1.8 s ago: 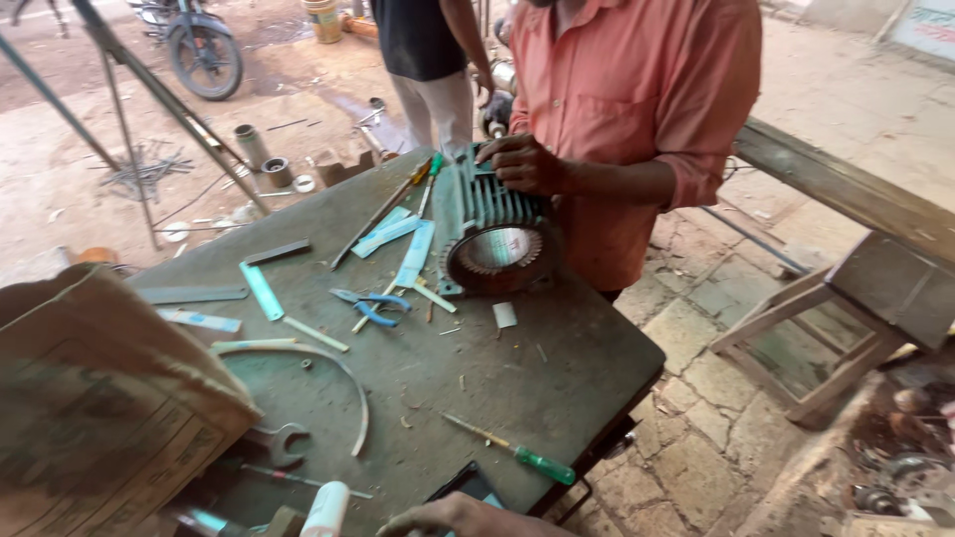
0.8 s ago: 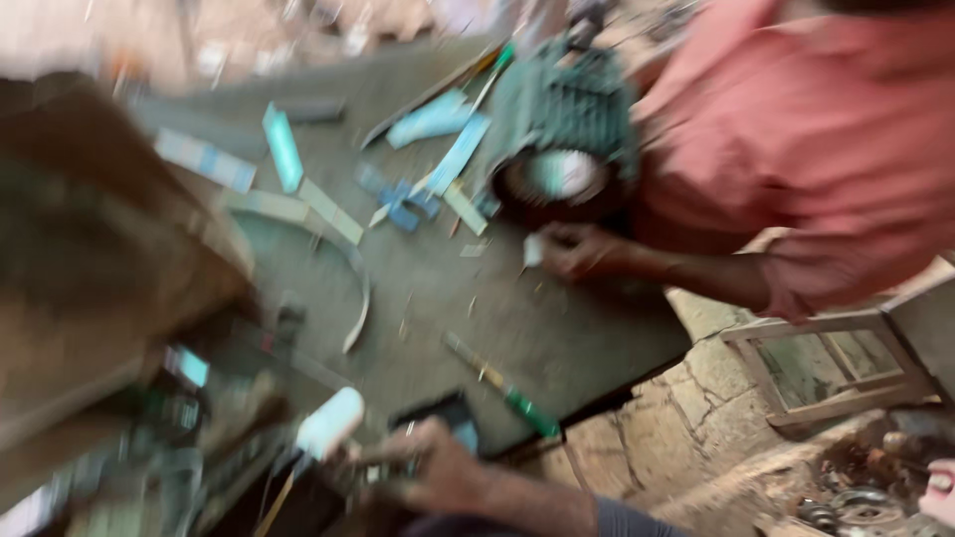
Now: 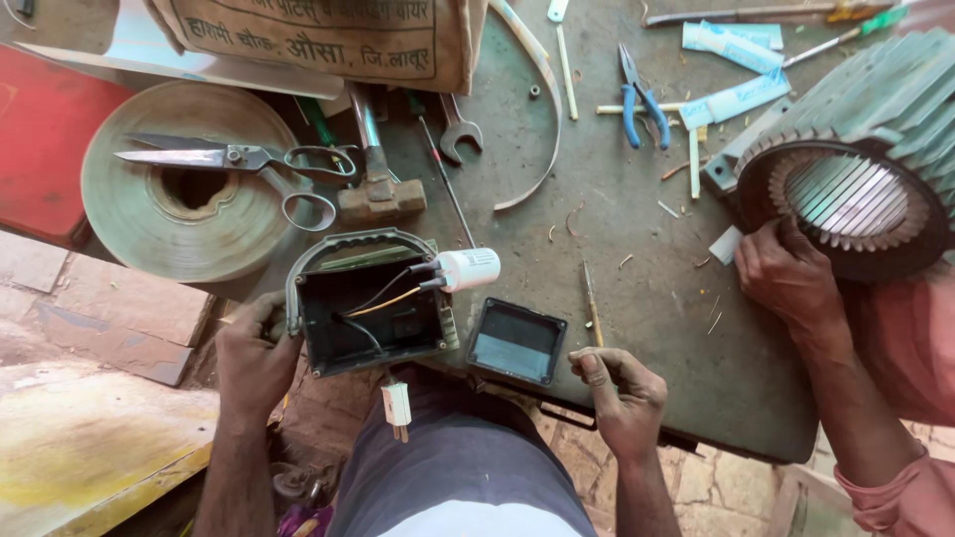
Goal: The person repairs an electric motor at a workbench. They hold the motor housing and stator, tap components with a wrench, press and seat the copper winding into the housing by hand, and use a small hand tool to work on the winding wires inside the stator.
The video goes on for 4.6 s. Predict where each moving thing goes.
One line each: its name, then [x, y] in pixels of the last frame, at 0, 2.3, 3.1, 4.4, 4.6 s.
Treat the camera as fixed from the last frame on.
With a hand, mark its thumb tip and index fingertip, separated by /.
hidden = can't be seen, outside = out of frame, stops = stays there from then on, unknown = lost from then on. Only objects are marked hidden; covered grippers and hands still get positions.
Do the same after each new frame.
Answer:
green motor stator housing with black terminal box and capacitor: [373, 309] [368, 314] [368, 314] [368, 314] [347, 298]
large open-ended steel wrench: [455, 125] [772, 366] outside [582, 447] [492, 426]
left hand: [301, 311]/[292, 290] [414, 392]/[430, 374] outside [375, 415]/[335, 357] [207, 294]/[240, 259]
right hand: [585, 356]/[579, 353] [806, 477]/[866, 474] outside [557, 508]/[550, 465] [497, 493]/[502, 424]

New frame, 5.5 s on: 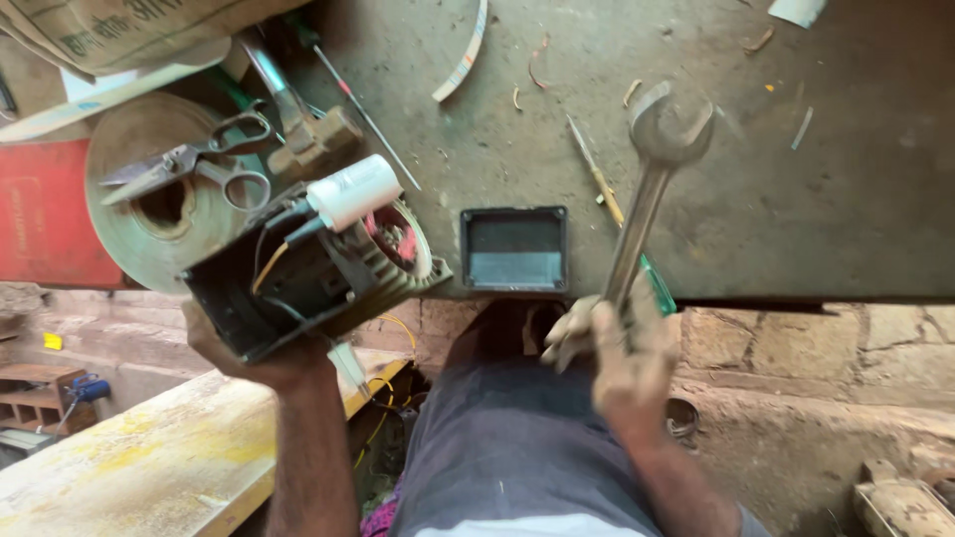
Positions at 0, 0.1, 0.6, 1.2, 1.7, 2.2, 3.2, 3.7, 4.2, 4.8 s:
green motor stator housing with black terminal box and capacitor: [316, 268] [316, 270] [307, 293] [311, 290] [308, 290] [303, 293] [308, 280] stops
large open-ended steel wrench: [634, 231] [510, 334] [473, 321] [532, 298] [572, 272] [573, 274] [578, 254] [490, 277] [442, 304] [500, 281]
left hand: [183, 311]/[216, 275] [193, 308]/[217, 284] [223, 307]/[203, 287] [211, 299]/[228, 266] [229, 284]/[220, 259] [197, 323]/[194, 300] [186, 319]/[216, 283] [202, 313]/[209, 283] [233, 301]/[206, 291] [233, 303]/[207, 284]
right hand: [585, 313]/[584, 264] [546, 331]/[538, 282] [512, 375]/[502, 316] [547, 363]/[534, 318] [562, 353]/[558, 307] [536, 364]/[536, 315] [532, 346]/[551, 280] [496, 361]/[511, 284] [465, 363]/[489, 284] [501, 358]/[513, 289]

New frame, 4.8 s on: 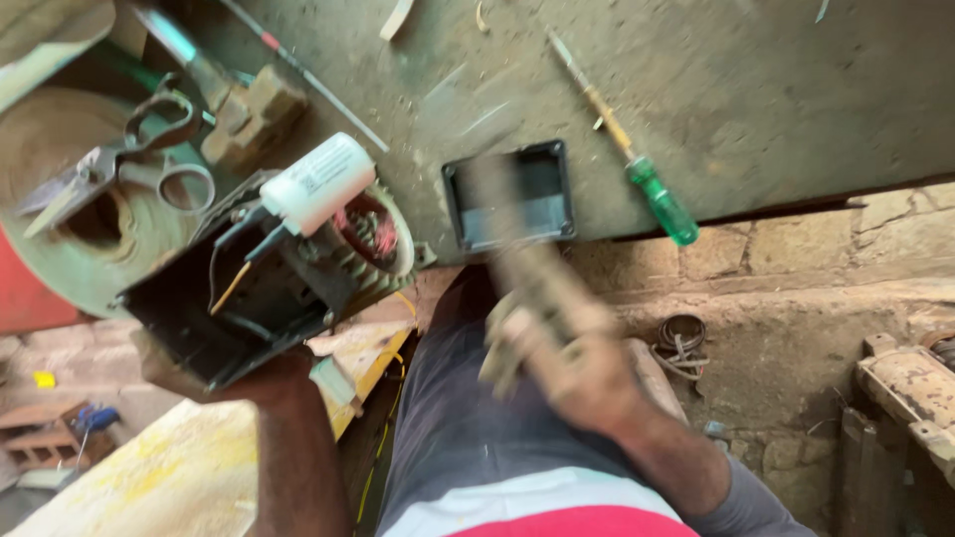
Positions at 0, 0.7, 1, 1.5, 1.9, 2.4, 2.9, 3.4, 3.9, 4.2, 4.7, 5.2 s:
green motor stator housing with black terminal box and capacitor: [279, 273] [276, 277] [277, 275] [275, 269] [275, 265] [275, 258] [301, 246] [342, 248] [321, 283] [315, 291] [321, 275] [276, 285]
large open-ended steel wrench: [504, 239] [434, 279] [567, 188] [519, 235] [540, 206] [763, 81] [692, 39] stops
left hand: [203, 319]/[169, 302] [149, 326]/[177, 277] [151, 328]/[171, 283] [137, 315]/[176, 263] [159, 307]/[167, 269] [209, 287]/[172, 264] [231, 288]/[194, 229] [302, 262]/[267, 200] [277, 271]/[245, 249] [265, 308]/[216, 292] [270, 294]/[219, 273] [264, 308]/[217, 276]
right hand: [519, 323]/[518, 244] [470, 330]/[472, 248] [518, 297]/[540, 212] [497, 315]/[497, 240] [544, 298]/[557, 207] [762, 182]/[795, 104] [513, 177]/[529, 118] [421, 299]/[462, 196] [412, 318]/[415, 213] [428, 263]/[409, 211] [429, 149]/[387, 113] [300, 121]/outside

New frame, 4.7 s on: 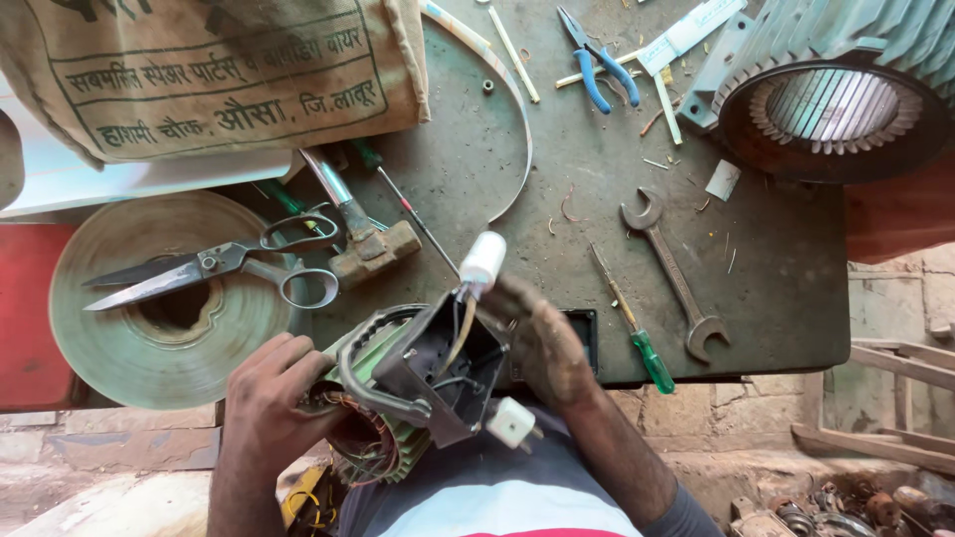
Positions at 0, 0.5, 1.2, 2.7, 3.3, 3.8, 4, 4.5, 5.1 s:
green motor stator housing with black terminal box and capacitor: [410, 385] [419, 387] [393, 370] stops
left hand: [357, 397]/[328, 371] [356, 408]/[332, 374] [352, 363]/[323, 348] [351, 371]/[340, 348] [340, 367]/[332, 346] [320, 364]/[320, 342] [311, 366]/[330, 334] [317, 356]/[315, 351] [327, 365]/[326, 342]
right hand: [545, 308]/[495, 276] [516, 284]/[556, 190] [517, 278]/[516, 252] [466, 395]/[468, 297] [455, 407]/[458, 320] [454, 413]/[460, 331] [443, 422]/[448, 343] [407, 454]/[402, 368] [413, 446]/[398, 369]

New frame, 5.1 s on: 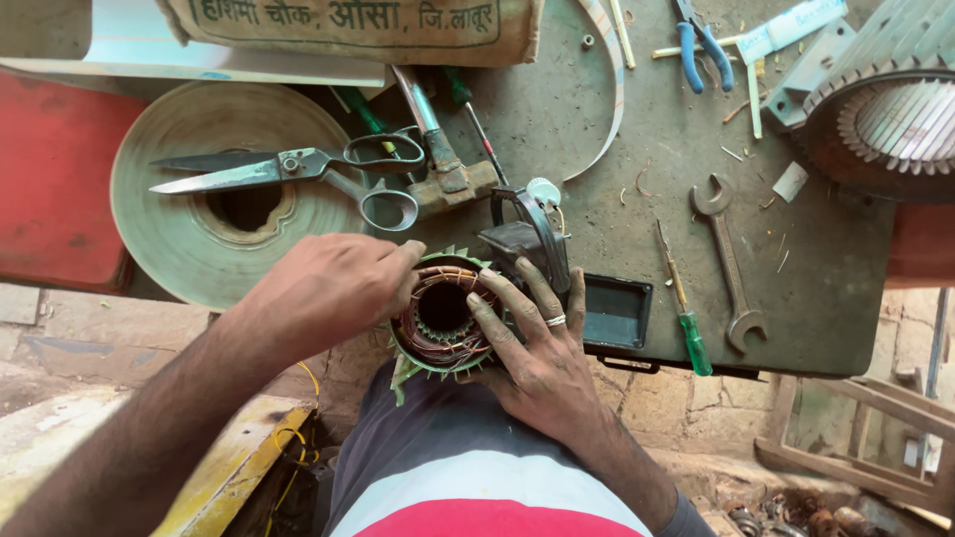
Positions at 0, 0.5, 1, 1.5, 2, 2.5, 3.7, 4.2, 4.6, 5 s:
left hand: [401, 287]/[402, 265] [417, 290]/[407, 277] [405, 294]/[430, 263] [434, 280]/[442, 255] [463, 221]/[462, 209] [416, 258]/[419, 220] [439, 266]/[439, 251] [429, 294]/[427, 267] [433, 288]/[435, 269] [437, 310]/[450, 273]
right hand: [465, 384]/[469, 303] [463, 384]/[458, 323] [461, 387]/[457, 322] [459, 386]/[458, 321] [456, 386]/[457, 318] [456, 390]/[457, 321] [462, 384]/[455, 324] [467, 380]/[459, 329] [467, 375]/[460, 328] [471, 371]/[463, 322]

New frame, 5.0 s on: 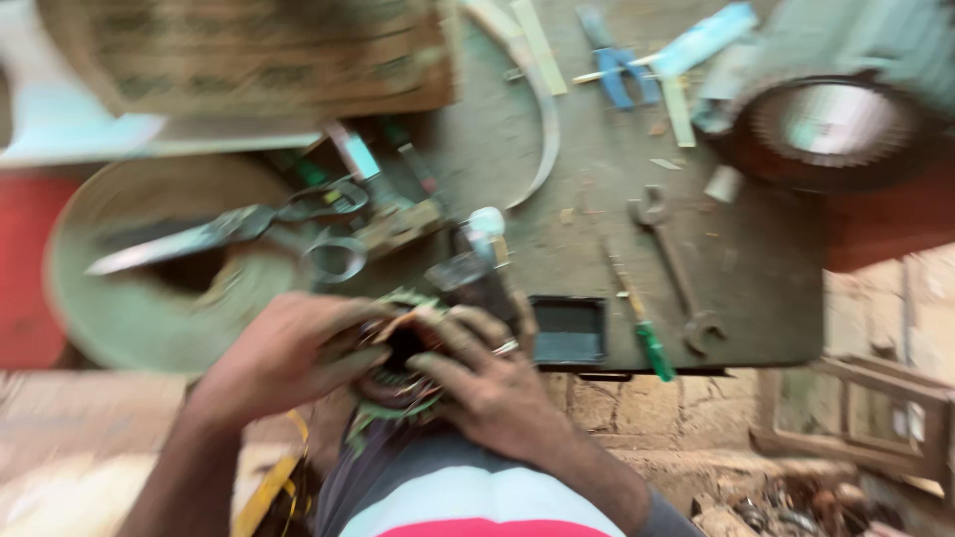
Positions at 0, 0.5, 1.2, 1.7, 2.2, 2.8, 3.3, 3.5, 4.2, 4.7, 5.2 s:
short orange piece of winding wire: hidden hidden hidden hidden hidden hidden [210, 352] [258, 360] hidden hidden hidden
left hand: [385, 355]/[395, 316] [400, 323]/[406, 296] [381, 303]/[371, 284] [380, 336]/[370, 326] [375, 331]/[366, 323] [402, 363]/[400, 347] [165, 376]/[158, 377] [195, 367]/[198, 374] [280, 382]/[226, 329] [347, 348]/[329, 329] [379, 325]/[361, 315]
right hand: [432, 409]/[416, 362] [434, 416]/[420, 358] [436, 412]/[427, 350] [434, 413]/[426, 351] [434, 415]/[424, 352] [435, 408]/[427, 351] [466, 419]/[483, 354] [508, 386]/[529, 335] [565, 336]/[583, 297] [586, 344]/[598, 310] [573, 339]/[581, 308]

